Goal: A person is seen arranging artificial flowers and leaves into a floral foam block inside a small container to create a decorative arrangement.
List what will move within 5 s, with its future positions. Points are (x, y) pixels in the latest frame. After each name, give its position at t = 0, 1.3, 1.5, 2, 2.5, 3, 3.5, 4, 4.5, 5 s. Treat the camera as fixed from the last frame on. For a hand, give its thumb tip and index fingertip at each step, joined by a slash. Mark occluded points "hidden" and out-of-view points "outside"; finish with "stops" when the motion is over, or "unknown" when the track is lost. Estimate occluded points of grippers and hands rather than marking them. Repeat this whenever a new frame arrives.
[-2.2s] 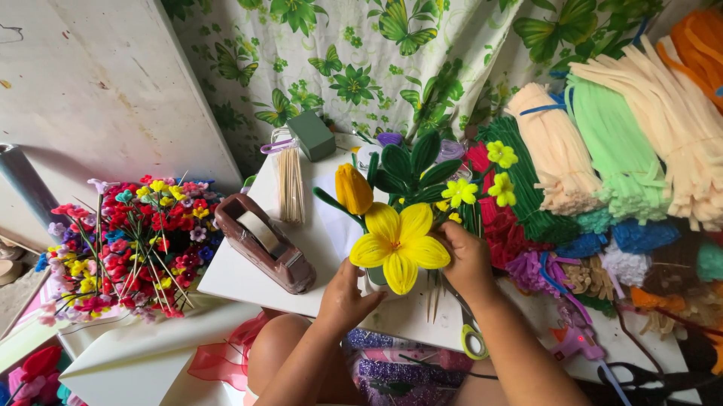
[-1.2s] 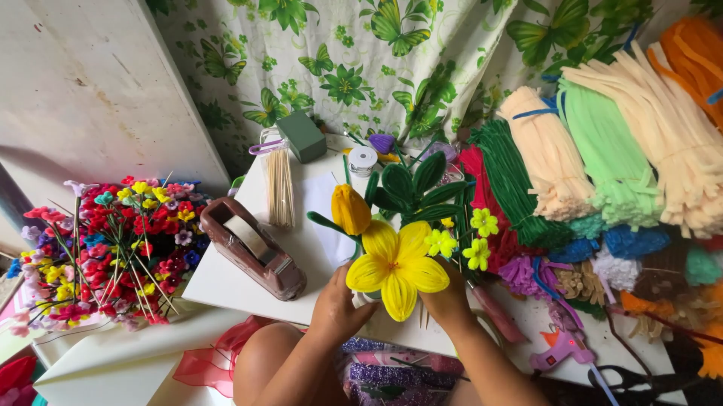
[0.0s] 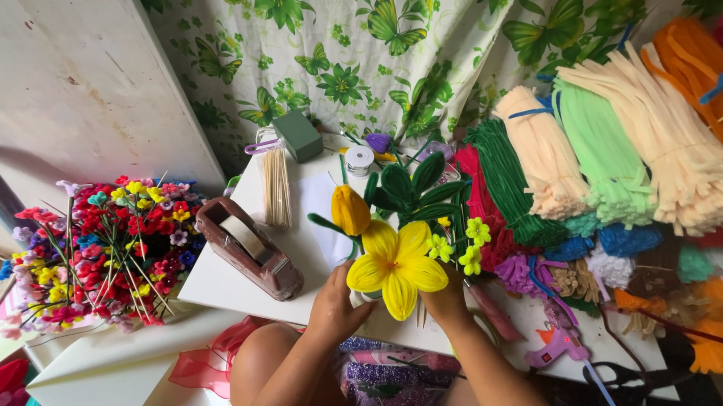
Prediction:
white pot with flower arrangement: (365, 294) (366, 289) (365, 288) (355, 277) (364, 265) (379, 266) (375, 268) (361, 258) stops
lime green flower sprig: (463, 248) (456, 236) (455, 236) (428, 212) (412, 186) (429, 174) (416, 173) (412, 187) stops
yellow three-blossom sprig: hidden hidden hidden hidden (431, 210) (426, 226) (408, 239) (400, 271) (406, 275) (408, 274)
left hand: (377, 306)/(359, 263) (377, 298)/(356, 258) (376, 297)/(357, 257) (365, 286)/(343, 256) (361, 284)/(335, 247) (373, 277)/(349, 239) (368, 266)/(350, 238) (394, 287)/(395, 279) (398, 282)/(404, 275) (400, 290)/(393, 299)
right hand: (407, 269)/(407, 258) (441, 249)/(437, 222) (434, 247)/(437, 216) (479, 219)/(476, 204) (435, 236)/(435, 243) (418, 275)/(409, 274) (406, 290)/(398, 288) (402, 324)/(395, 328) (399, 324)/(392, 328) (402, 314)/(396, 315)

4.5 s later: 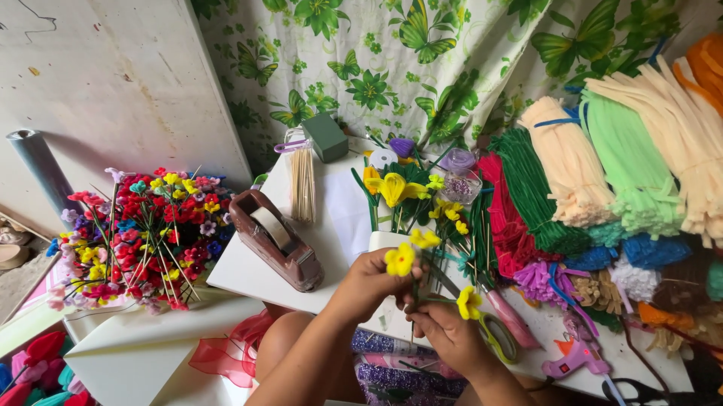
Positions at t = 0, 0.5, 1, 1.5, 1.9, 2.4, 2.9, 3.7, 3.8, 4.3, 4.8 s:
yellow three-blossom sprig: (425, 268) (427, 267) (429, 272) (421, 264) (422, 254) (387, 217) (381, 208) (358, 212) (334, 205) (327, 200) (296, 190)
left hand: (417, 275)/(422, 268) (419, 280)/(411, 289) (423, 278)/(417, 279) (417, 270)/(414, 266) (424, 284)/(407, 287) (404, 255)/(388, 266) (404, 255)/(400, 271) (380, 240)/(384, 247) (379, 238)/(379, 245) (357, 226)/(367, 229) (330, 213)/(330, 220)
right hand: (416, 315)/(409, 319) (419, 307)/(413, 307) (447, 284)/(451, 268) (423, 291)/(424, 269) (418, 297)/(415, 306) (423, 312)/(408, 315) (421, 301)/(411, 311) (421, 311)/(414, 314) (430, 285)/(421, 287) (427, 280)/(413, 289) (436, 249)/(449, 234)

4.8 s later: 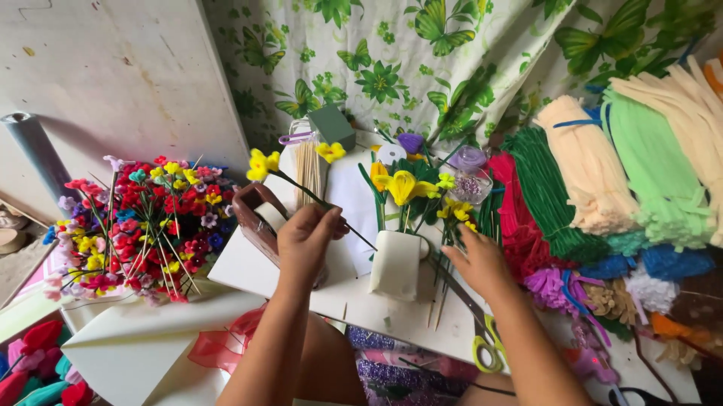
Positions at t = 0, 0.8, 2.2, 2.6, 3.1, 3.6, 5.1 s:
white pot with flower arrangement: (396, 265) (391, 262) (384, 281) hidden hidden hidden (384, 287)
lime green flower sprig: (445, 183) (510, 253) (498, 265) hidden hidden hidden (490, 260)
yellow three-blossom sprig: (303, 184) (327, 186) (348, 215) (361, 234) (363, 252) (369, 250) (369, 224)
left hand: (337, 210)/(338, 217) (346, 210)/(344, 211) (369, 244)/(371, 241) (372, 258)/(368, 256) (375, 269)/(368, 273) (378, 269)/(373, 272) (368, 242)/(367, 240)
right hand: (443, 249)/(457, 233) (407, 274)/(422, 238) (408, 293)/(411, 255) unknown

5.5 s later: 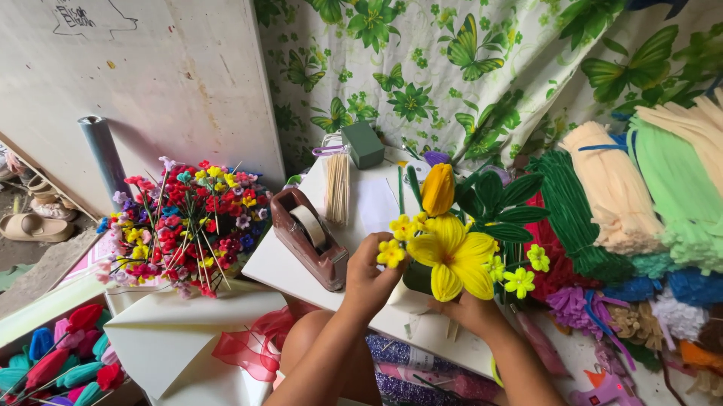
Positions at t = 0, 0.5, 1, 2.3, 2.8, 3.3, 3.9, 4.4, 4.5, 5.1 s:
white pot with flower arrangement: (411, 289) (412, 290) (411, 286) (418, 297) (417, 296) (420, 292) (423, 273) (457, 282) (469, 297) (495, 341)
lime green flower sprig: (516, 272) (514, 267) (518, 267) (508, 270) (509, 271) (514, 270) (525, 236) (563, 215) (573, 218) (606, 256)
yellow three-blossom sprig: (403, 237) (396, 236) (405, 234) (403, 234) (400, 231) (399, 225) (418, 203) (464, 196) (468, 207) (485, 241)
left hand: (403, 255)/(399, 245) (409, 249)/(411, 239) (398, 259)/(400, 236) (408, 260)/(402, 261) (403, 259)/(397, 258) (402, 251)/(395, 254) (321, 277)/(319, 275) (304, 222)/(292, 236) (390, 232)/(383, 237) (455, 236)/(452, 236)
right hand: (429, 303)/(442, 259) (430, 302)/(439, 263) (429, 297)/(439, 268) (417, 299)/(432, 282) (419, 296)/(436, 291) (419, 292)/(437, 288) (440, 284)/(446, 256) (480, 289)/(479, 258) (495, 304)/(493, 270) (522, 346)/(513, 307)

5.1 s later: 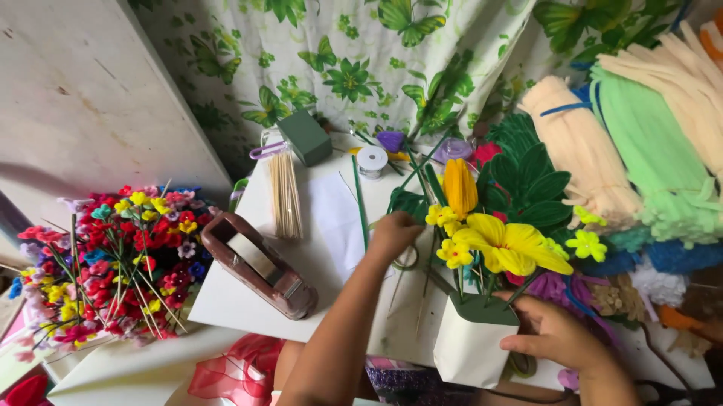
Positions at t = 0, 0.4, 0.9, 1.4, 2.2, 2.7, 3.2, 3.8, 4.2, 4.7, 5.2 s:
white pot with flower arrangement: (474, 339) (411, 322) (428, 370) stops
lime green flower sprig: (578, 237) (476, 198) (436, 199) stops
yellow three-blossom sprig: (450, 233) (381, 195) (358, 209) stops
yellow three-blossom sprig: hidden (307, 214) (361, 266) (323, 238) (482, 396) (341, 264) (303, 268) (350, 260) (441, 307) (433, 310) (438, 316)
left hand: (418, 228)/(415, 228) (318, 240)/(316, 237) (369, 301)/(379, 297) (375, 286)/(384, 284) (447, 377)/(451, 374) (378, 281)/(389, 280) (368, 284)/(379, 276) (404, 303)/(410, 302) (432, 342)/(431, 347) (432, 335)/(428, 315) (418, 300)/(413, 307)
right hand: (502, 341)/(489, 296) (435, 291)/(424, 269) (399, 342)/(383, 340) (414, 343)/(395, 347) (440, 292)/(424, 296) (449, 384)/(437, 391) (471, 297)/(460, 279) (455, 355)/(434, 339) (444, 316)/(437, 307) (445, 320)/(440, 302) (446, 326)/(440, 320)

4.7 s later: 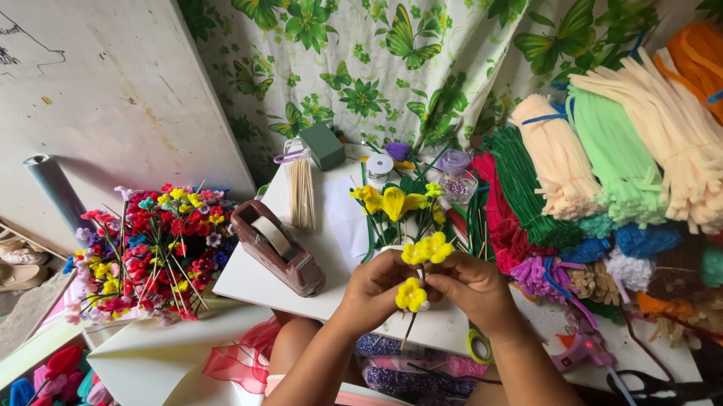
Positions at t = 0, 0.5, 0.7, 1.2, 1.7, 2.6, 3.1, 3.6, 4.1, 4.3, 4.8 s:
white pot with flower arrangement: (398, 257) (398, 257) (398, 257) (398, 257) (398, 257) (398, 257) (419, 279) (407, 276) (405, 277) (404, 276) (409, 272)
lime green flower sprig: (434, 191) (434, 191) (434, 191) (434, 191) (434, 191) (434, 191) (452, 185) (470, 197) (475, 207) stops
yellow three-blossom sprig: (366, 198) (366, 198) (366, 198) (366, 198) (366, 198) (366, 198) (368, 196) (368, 212) (370, 220) (369, 221) (368, 226)
yellow three-blossom sprig: (421, 270) (426, 277) (439, 274) (431, 266) (429, 278) (455, 232) (487, 221) (477, 244) (454, 250) (450, 258) (449, 264)
left hand: (419, 286)/(417, 273) (410, 263)/(406, 270) (419, 286)/(418, 287) (423, 292)/(418, 296) (426, 293)/(420, 290) (386, 266)/(369, 262) (405, 276)/(386, 262) (406, 288)/(383, 256) (408, 293)/(385, 259) stops
right hand: (432, 281)/(428, 264) (433, 287)/(427, 278) (436, 279)/(433, 272) (437, 287)/(434, 283) (430, 286)/(435, 283) (440, 285)/(435, 292) (451, 264)/(447, 263) (436, 247)/(436, 253) (434, 262)/(436, 263) (428, 267)/(431, 268) (424, 273)/(429, 274)

